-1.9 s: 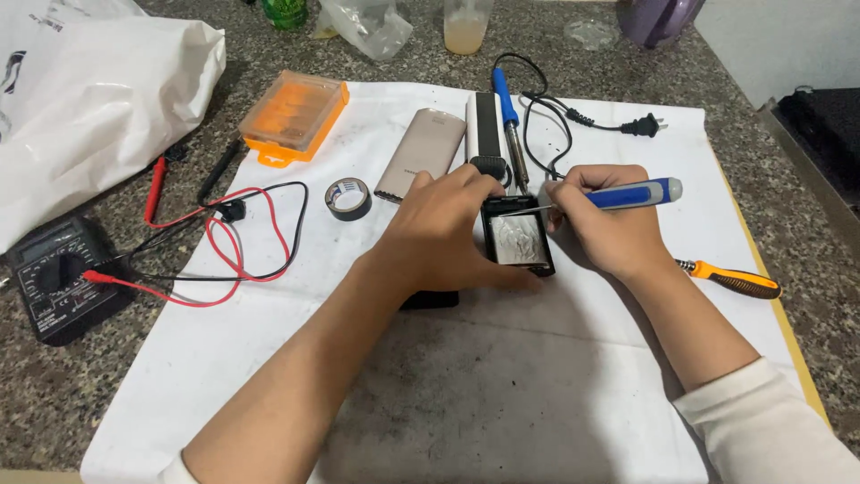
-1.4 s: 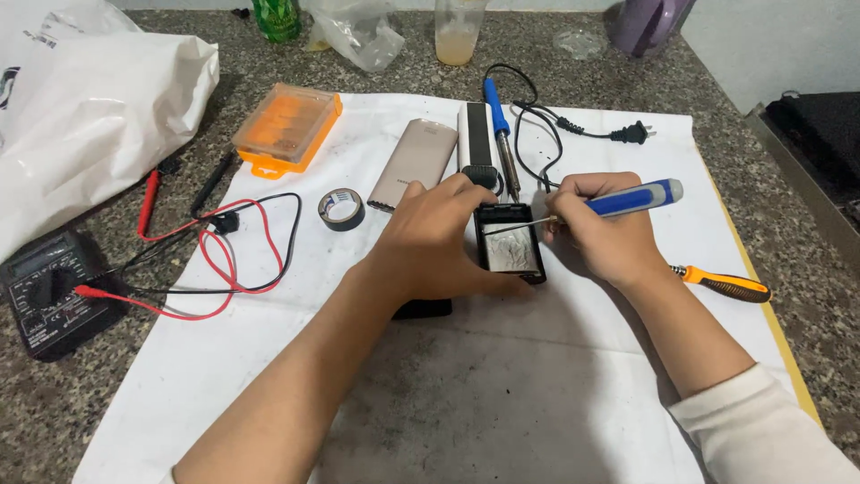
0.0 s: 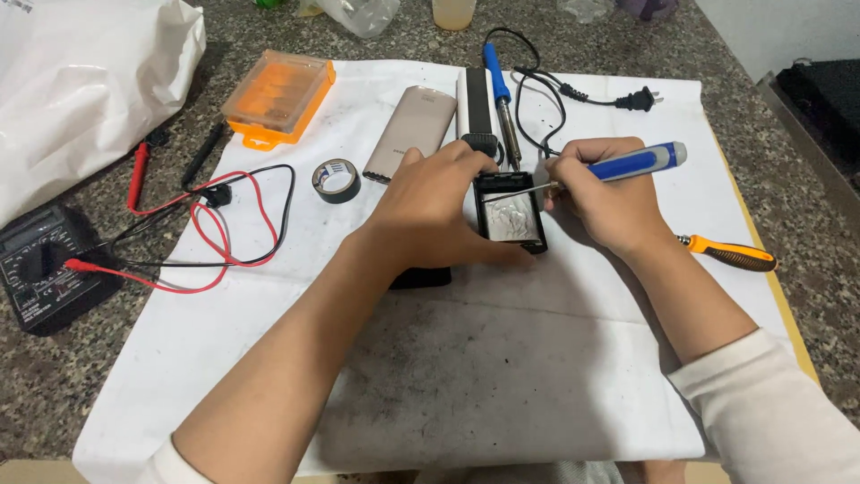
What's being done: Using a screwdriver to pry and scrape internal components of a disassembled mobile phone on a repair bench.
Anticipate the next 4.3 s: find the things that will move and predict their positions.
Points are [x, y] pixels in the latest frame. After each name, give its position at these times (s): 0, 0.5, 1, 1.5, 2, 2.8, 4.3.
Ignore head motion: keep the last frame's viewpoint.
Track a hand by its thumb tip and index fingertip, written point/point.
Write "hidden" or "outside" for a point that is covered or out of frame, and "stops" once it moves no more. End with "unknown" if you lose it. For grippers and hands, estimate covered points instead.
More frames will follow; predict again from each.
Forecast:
blue and grey screwdriver: [607, 171] [607, 169] [607, 170] [607, 173] [613, 163] [648, 133] [614, 128]
left hand: [527, 263]/[495, 187] [532, 264]/[499, 183] [531, 262]/[500, 185] [530, 260]/[502, 174] [526, 259]/[496, 171] [536, 254]/[495, 169] [524, 250]/[493, 164]
right hand: [552, 164]/[563, 198] [548, 161]/[561, 198] [549, 162]/[559, 199] [547, 164]/[553, 192] [551, 160]/[556, 186] [592, 127]/[587, 155] [552, 123]/[551, 156]

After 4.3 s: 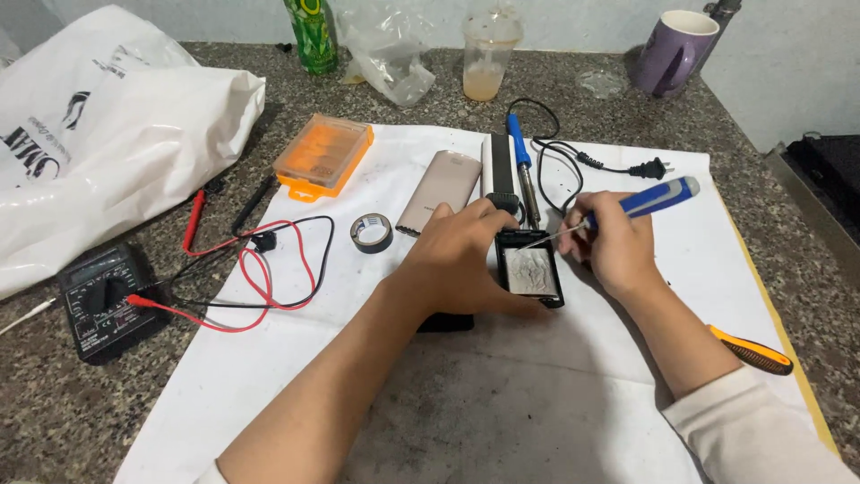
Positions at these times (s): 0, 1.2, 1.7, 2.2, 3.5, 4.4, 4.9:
blue and grey screwdriver: [632, 206] [619, 204] [618, 203] [618, 202] [617, 204] [614, 206] [625, 201]
right hand: [574, 197]/[572, 226] [559, 203]/[567, 232] [560, 206]/[566, 232] [559, 205]/[564, 229] [561, 207]/[561, 232] [559, 210]/[560, 232] [569, 203]/[575, 229]

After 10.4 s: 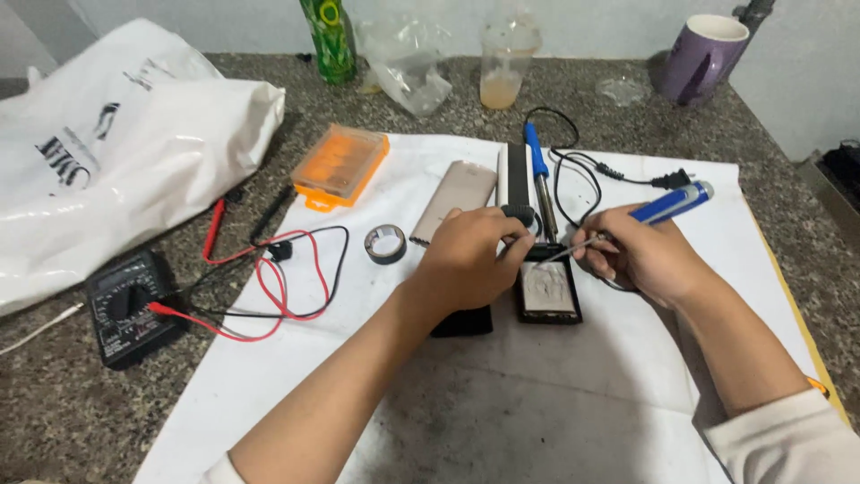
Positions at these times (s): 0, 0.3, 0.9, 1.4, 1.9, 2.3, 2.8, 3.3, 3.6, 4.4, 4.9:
left hand: [531, 239]/[525, 246] [529, 248]/[525, 248] [532, 250]/[516, 252] [528, 250]/[525, 252] [522, 251]/[516, 261] [525, 252]/[509, 264] [523, 252]/[505, 264] [536, 259]/[522, 258] [535, 267]/[519, 259] [535, 273]/[517, 265] [534, 266]/[521, 261]
right hand: [586, 225]/[597, 245] [589, 225]/[580, 252] [595, 232]/[576, 261] [596, 236]/[578, 260] [595, 234]/[577, 258] [598, 233]/[580, 255] [599, 231]/[582, 250] [596, 228]/[581, 251] [595, 228]/[580, 251] [601, 227]/[591, 252] [594, 233]/[581, 254]

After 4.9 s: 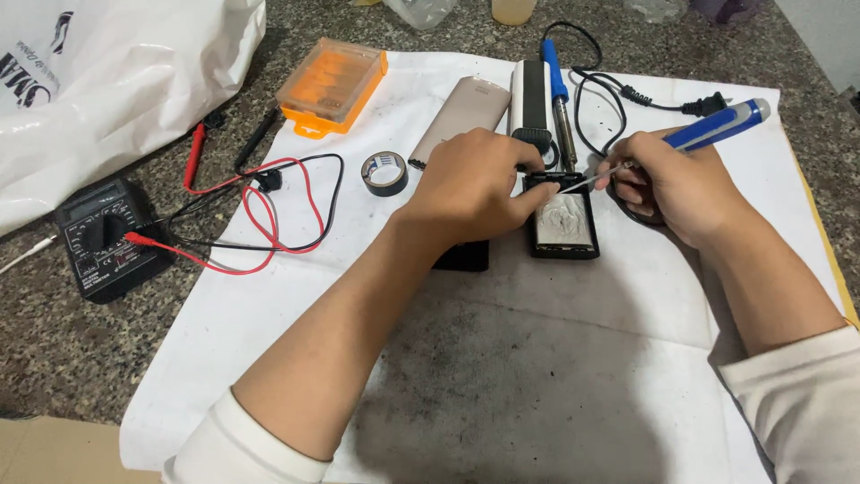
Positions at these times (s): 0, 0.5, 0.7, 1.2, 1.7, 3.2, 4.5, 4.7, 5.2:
right hand: [620, 153]/[602, 178] [627, 149]/[609, 173] [627, 150]/[606, 175] [626, 151]/[610, 176] [625, 152]/[642, 179] [632, 152]/[618, 177] stops

